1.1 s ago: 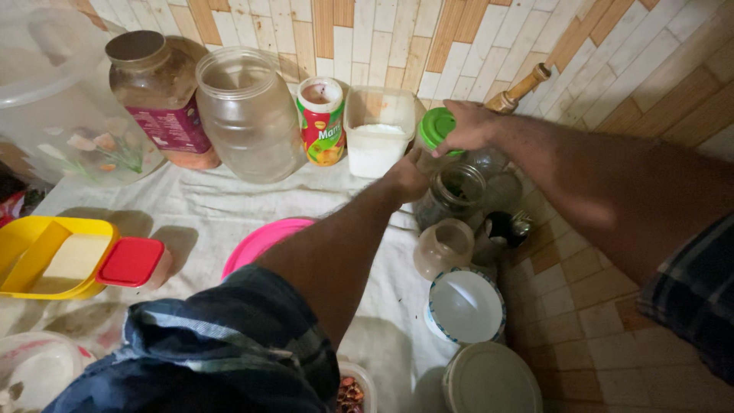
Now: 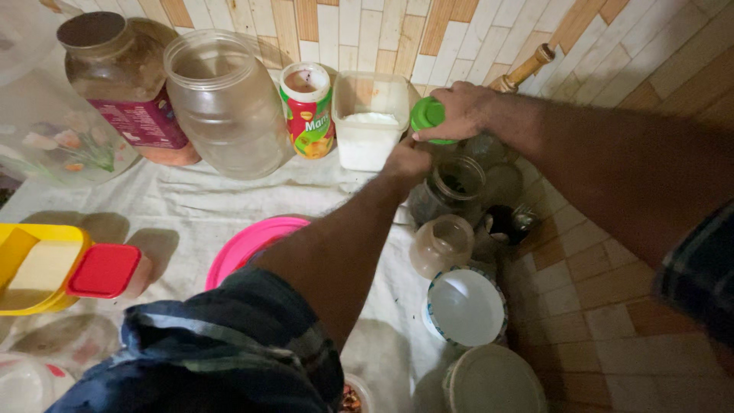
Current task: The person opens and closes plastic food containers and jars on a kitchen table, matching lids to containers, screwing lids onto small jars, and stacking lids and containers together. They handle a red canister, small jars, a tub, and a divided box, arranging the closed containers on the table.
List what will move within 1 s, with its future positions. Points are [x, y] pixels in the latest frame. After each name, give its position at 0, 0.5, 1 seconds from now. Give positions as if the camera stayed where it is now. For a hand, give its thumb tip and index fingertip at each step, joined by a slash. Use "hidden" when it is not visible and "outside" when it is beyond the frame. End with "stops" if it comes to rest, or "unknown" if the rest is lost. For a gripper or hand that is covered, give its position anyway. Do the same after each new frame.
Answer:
left hand: [440, 147]/[439, 137] [447, 144]/[423, 134] [454, 140]/[445, 126]
right hand: [418, 144]/[435, 98] [446, 151]/[428, 101] [421, 140]/[457, 99]

